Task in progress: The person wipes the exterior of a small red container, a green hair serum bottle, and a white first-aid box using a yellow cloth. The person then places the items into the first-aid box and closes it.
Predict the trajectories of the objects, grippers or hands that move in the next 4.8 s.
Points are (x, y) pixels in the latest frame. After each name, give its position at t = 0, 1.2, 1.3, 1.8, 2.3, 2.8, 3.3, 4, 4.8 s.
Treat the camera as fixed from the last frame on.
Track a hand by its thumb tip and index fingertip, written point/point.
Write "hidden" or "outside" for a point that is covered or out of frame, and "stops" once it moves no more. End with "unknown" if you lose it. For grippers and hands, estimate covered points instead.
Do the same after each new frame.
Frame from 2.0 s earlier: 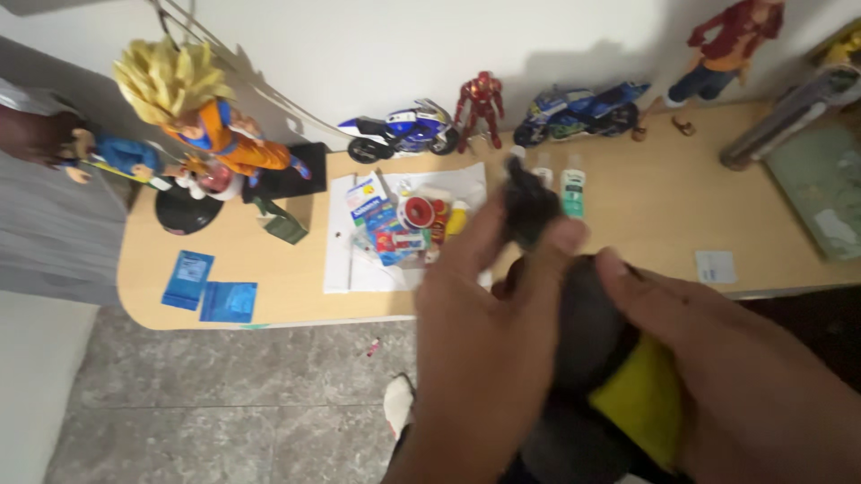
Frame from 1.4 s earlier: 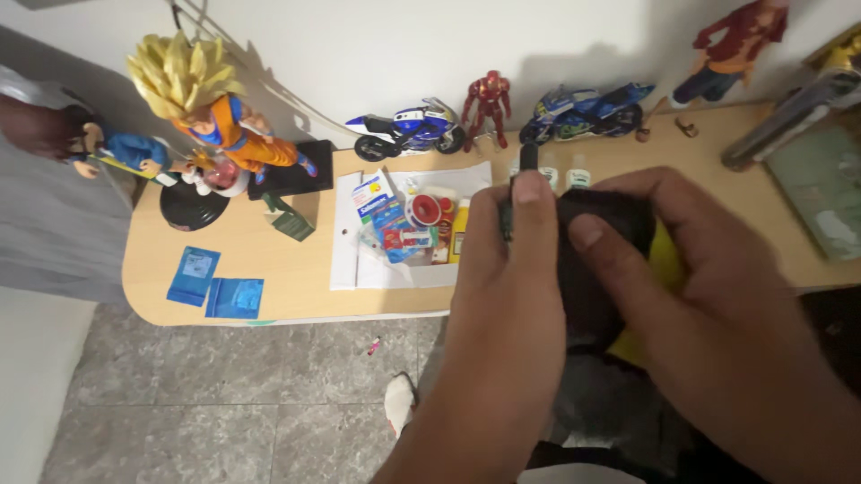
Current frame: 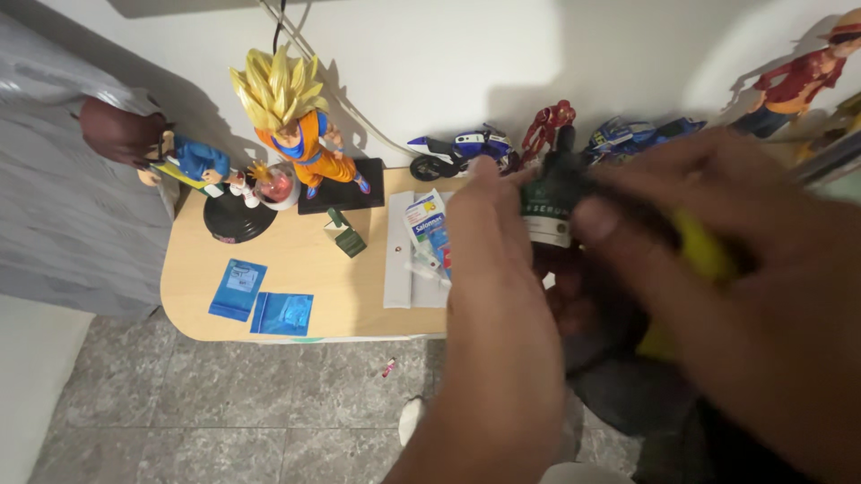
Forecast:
yellow and grey cloth: (652, 302) (645, 282) (602, 293) (613, 295) (570, 300) (491, 261) (526, 265) (541, 250) (604, 218)
dark green serum dropper bottle: (552, 208) (548, 236) (561, 200) (532, 238) (509, 257) (487, 212) (506, 218) (488, 244) (539, 178)
left hand: (478, 169)/(563, 165) (424, 192)/(542, 200) (408, 200)/(533, 205) (416, 209)/(523, 222) (410, 227)/(509, 238) (395, 210)/(471, 228) (466, 216)/(521, 248) (424, 211)/(494, 230) (485, 172)/(549, 193)
right hand: (597, 220)/(602, 180) (586, 239)/(580, 187) (557, 306)/(534, 230) (567, 288)/(551, 213) (536, 293)/(525, 246) (484, 298)/(464, 234) (501, 246)/(511, 192) (509, 232)/(517, 185) (569, 203)/(567, 172)

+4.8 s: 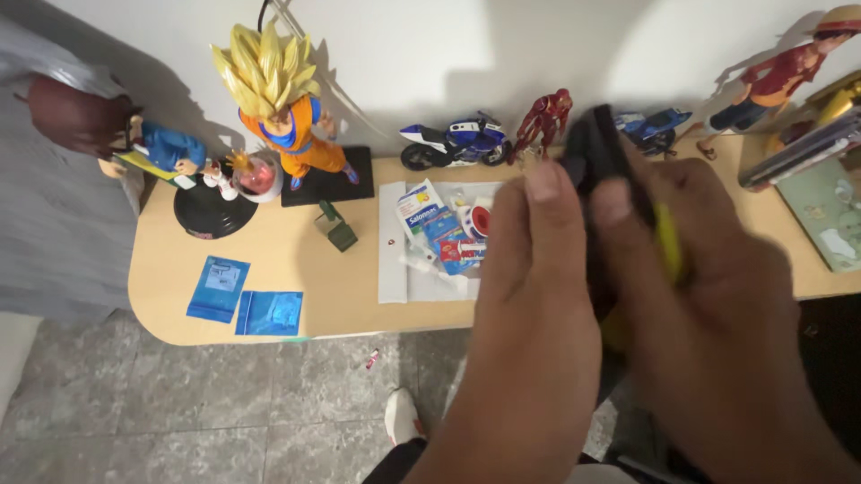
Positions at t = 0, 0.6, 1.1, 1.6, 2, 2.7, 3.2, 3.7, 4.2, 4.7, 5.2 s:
yellow and grey cloth: (639, 222) (672, 252) (691, 222) (696, 199) (668, 239) (573, 281) (583, 275) stops
dark green serum dropper bottle: (576, 181) (600, 165) (627, 179) (651, 191) (629, 219) (524, 212) (491, 268) (463, 267) (433, 288) (370, 221) (483, 141)
green hair serum carton: (336, 229) (336, 229) (336, 229) (336, 229) (336, 229) (336, 229) (336, 229) (336, 229) (336, 229) (364, 250) (423, 185)
left hand: (526, 175)/(578, 196) (601, 186)/(575, 166) (594, 185)/(608, 199) (623, 165)/(630, 180) (606, 189)/(603, 198) (513, 202)/(521, 209) (478, 247)/(466, 254) (408, 262)/(403, 280) (342, 258)/(321, 224) (393, 276)/(368, 200) (445, 222)/(412, 129)
right hand: (607, 208)/(594, 175) (628, 205)/(600, 224) (652, 216)/(638, 151) (667, 152)/(639, 149) (639, 175)/(621, 194) (575, 235)/(580, 228) (505, 284)/(485, 260) (457, 277)/(459, 272) (422, 298)/(428, 294) (365, 243)/(371, 225) (468, 177)/(479, 130)

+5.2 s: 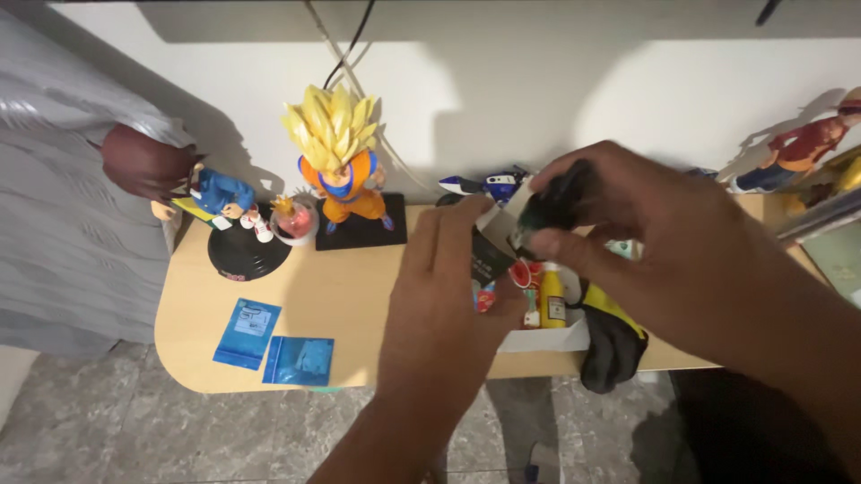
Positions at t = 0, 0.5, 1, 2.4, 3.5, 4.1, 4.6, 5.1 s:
dark green serum dropper bottle: (552, 208) (763, 127) (734, 147) hidden hidden hidden hidden hidden
green hair serum carton: (492, 249) (634, 221) (702, 220) (781, 283) (708, 252) (696, 248) stops
bunch of plaster packets and red tape roll: (483, 291) (483, 291) (483, 291) (483, 291) (483, 291) (483, 291) (478, 288) (519, 270)
left hand: (510, 284)/(486, 197) (633, 270)/(638, 169) (741, 250)/(715, 133) (790, 319)/(769, 266) (529, 343)/(499, 339) (461, 313)/(445, 321) (461, 299)/(465, 300) (480, 278)/(484, 284)
right hand: (539, 243)/(544, 196) (780, 144)/(759, 107) (728, 187)/(720, 144) (764, 304)/(823, 243) (702, 265)/(741, 208) (529, 320)/(524, 265) (472, 319)/(478, 268) (520, 274)/(536, 261)

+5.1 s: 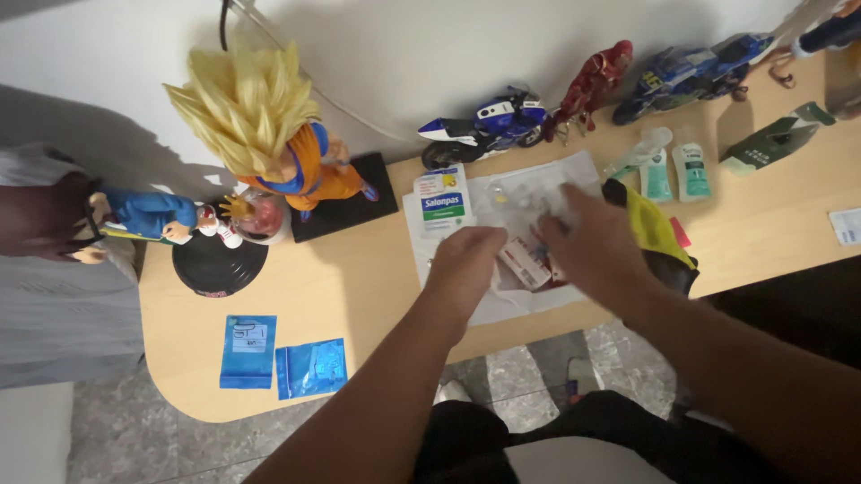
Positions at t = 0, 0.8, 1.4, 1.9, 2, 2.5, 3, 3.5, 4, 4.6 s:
bunch of plaster packets and red tape roll: (545, 215) (739, 205) (727, 217) stops
Salonpas packet: (443, 200) (425, 201) (428, 209) (746, 212) (810, 204) (795, 198) stops
white bottle with red lettering: (525, 262) (525, 262) (525, 262) (525, 262) (525, 262) (525, 262) (525, 262) (518, 237) (761, 178) (803, 160)
white gauze roll: hidden (509, 261) (509, 261) (509, 261) (509, 261) (513, 265) (515, 269) (518, 271) (532, 221) (674, 213)
left hand: (499, 234)/(505, 237) (434, 235)/(388, 235) (432, 243)/(423, 241) (563, 270)/(545, 270) (507, 282)/(476, 284) (529, 249)/(469, 247) (523, 243)/(499, 239) (509, 249)/(512, 244) (551, 226)/(532, 225) (710, 223)/(696, 234)
right hand: (546, 219)/(563, 198) (788, 197)/(765, 178) (771, 219)/(841, 192) (737, 253)/(738, 248) (791, 230)/(786, 227) (690, 263)/(702, 234) (603, 255)/(597, 229) (520, 254)/(523, 235) (732, 205)/(740, 193) (808, 180)/(838, 146)

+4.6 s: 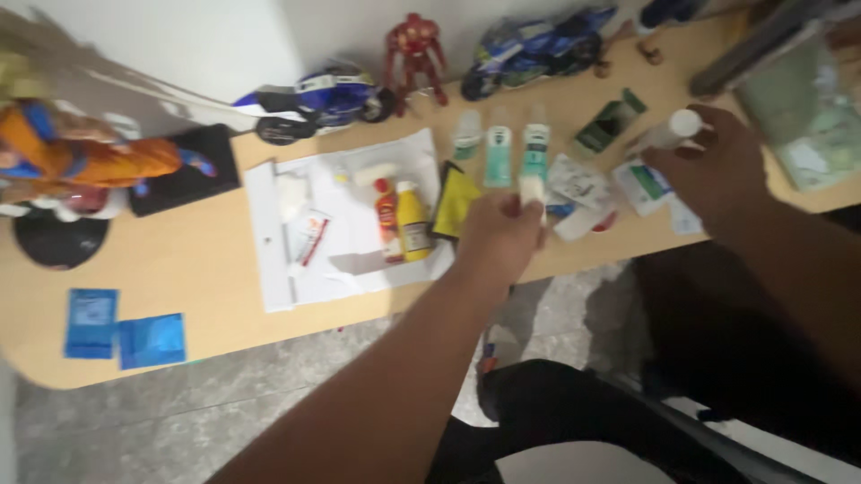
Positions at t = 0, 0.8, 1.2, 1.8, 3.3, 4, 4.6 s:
white first-aid box: (352, 219) (352, 219) (309, 231) (318, 227) (320, 232) (343, 233) (341, 234)
white gauze roll: (531, 192) (550, 155) stops
left hand: (538, 207)/(533, 217) (304, 279)/(259, 275) (247, 292)/(229, 283) (226, 299)/(219, 288) (186, 292)/(180, 245) (199, 291)/(189, 242) (205, 297)/(189, 242)
right hand: (653, 159)/(687, 121) (408, 293)/(396, 265) (382, 276)/(372, 239) (392, 255)/(410, 222) (365, 192)/(360, 181) (390, 210)/(383, 164) (385, 181)/(392, 163)

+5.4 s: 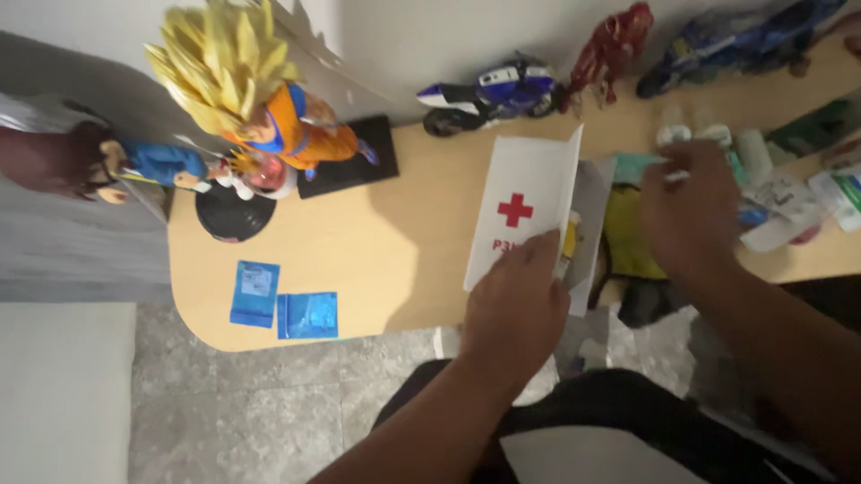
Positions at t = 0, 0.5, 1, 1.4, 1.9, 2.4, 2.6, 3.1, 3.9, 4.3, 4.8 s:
yellow and grey cloth: (635, 253) (635, 253) (635, 253) (635, 253) (635, 253) (635, 253) (635, 253) (635, 253) (651, 245) (701, 247) (612, 330)
white first-aid box: (535, 218) (552, 225) (535, 227) (528, 238) (524, 253) (547, 263) (559, 267) (594, 294) (577, 283) (577, 286) (598, 257)
left hand: (559, 284)/(553, 235) (575, 256)/(551, 214) (523, 232)/(486, 224) (536, 241)/(495, 253) (530, 242)/(533, 254) (551, 253)/(552, 234) (574, 268)/(580, 249) (636, 301)/(624, 292) (479, 229)/(597, 239) (494, 230)/(596, 241) (515, 222)/(637, 229)
right hand: (646, 172)/(659, 152) (633, 244)/(647, 235) (581, 246)/(565, 252) (564, 250)/(560, 251) (573, 260)/(553, 268) (639, 237)/(585, 258) (651, 247)/(591, 263) (684, 300)/(636, 301) (633, 286)/(649, 219) (733, 254)/(737, 239) (665, 418)/(594, 237)

